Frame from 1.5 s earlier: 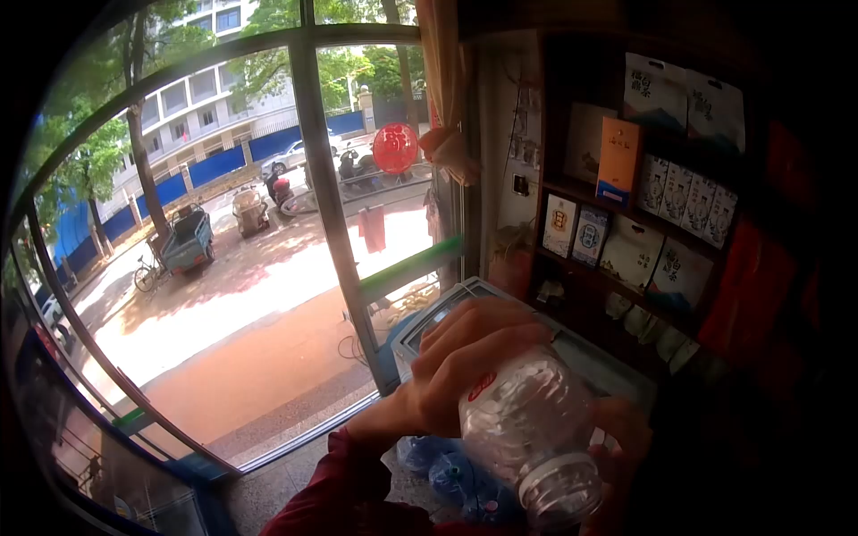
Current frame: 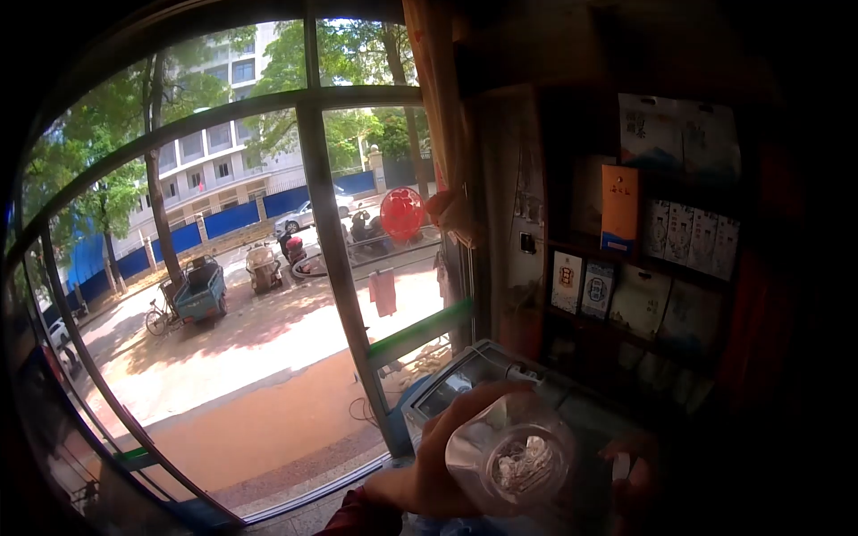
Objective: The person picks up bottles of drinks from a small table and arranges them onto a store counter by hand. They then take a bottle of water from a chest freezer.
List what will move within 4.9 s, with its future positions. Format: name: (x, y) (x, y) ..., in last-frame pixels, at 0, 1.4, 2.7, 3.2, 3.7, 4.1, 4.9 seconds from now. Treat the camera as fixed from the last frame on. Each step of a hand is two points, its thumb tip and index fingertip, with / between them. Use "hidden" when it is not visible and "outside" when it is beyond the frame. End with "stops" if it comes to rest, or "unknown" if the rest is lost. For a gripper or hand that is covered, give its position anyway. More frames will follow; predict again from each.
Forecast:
clear water bottle with red label: (512, 453) outside (652, 438) (654, 432) (654, 432) (654, 432) hidden
white bottle cap: (621, 468) hidden (660, 421) (661, 421) (661, 421) (661, 421) hidden
left hand: (529, 478)/(513, 378) outside outside (447, 529)/(446, 535) outside outside unknown
right hand: (612, 479)/(619, 445) (591, 525)/(596, 535) (643, 448)/(660, 443) unknown

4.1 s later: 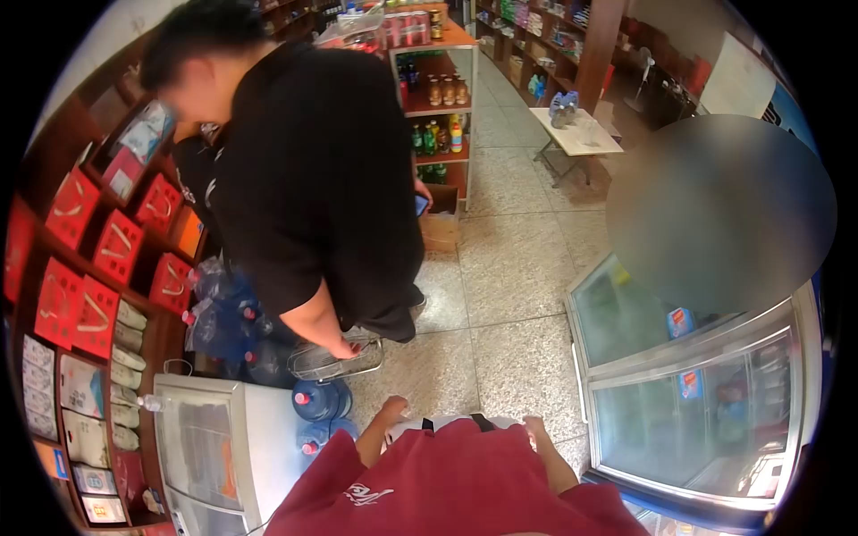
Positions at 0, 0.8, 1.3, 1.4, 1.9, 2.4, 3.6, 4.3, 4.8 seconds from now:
small clear bottle with white cap: hidden (585, 136) (585, 136) (585, 136) (585, 136) (585, 136) (585, 137) (564, 121) (522, 76)
left hand: (408, 403)/(405, 407) (468, 275)/(467, 281) (499, 228)/(494, 236) (495, 224)/(490, 232) (509, 185)/(508, 191) (511, 149)/(509, 152) (584, 133)/(581, 130) (567, 120)/(563, 119) (528, 75)/(516, 75)
right hand: (521, 417)/(518, 421) (555, 323)/(552, 329) (564, 294)/(564, 299) (569, 280)/(569, 284) (589, 185)/(586, 188) (584, 199)/(580, 204) (582, 136)/(586, 138) (563, 118)/(560, 116) (523, 72)/(515, 70)

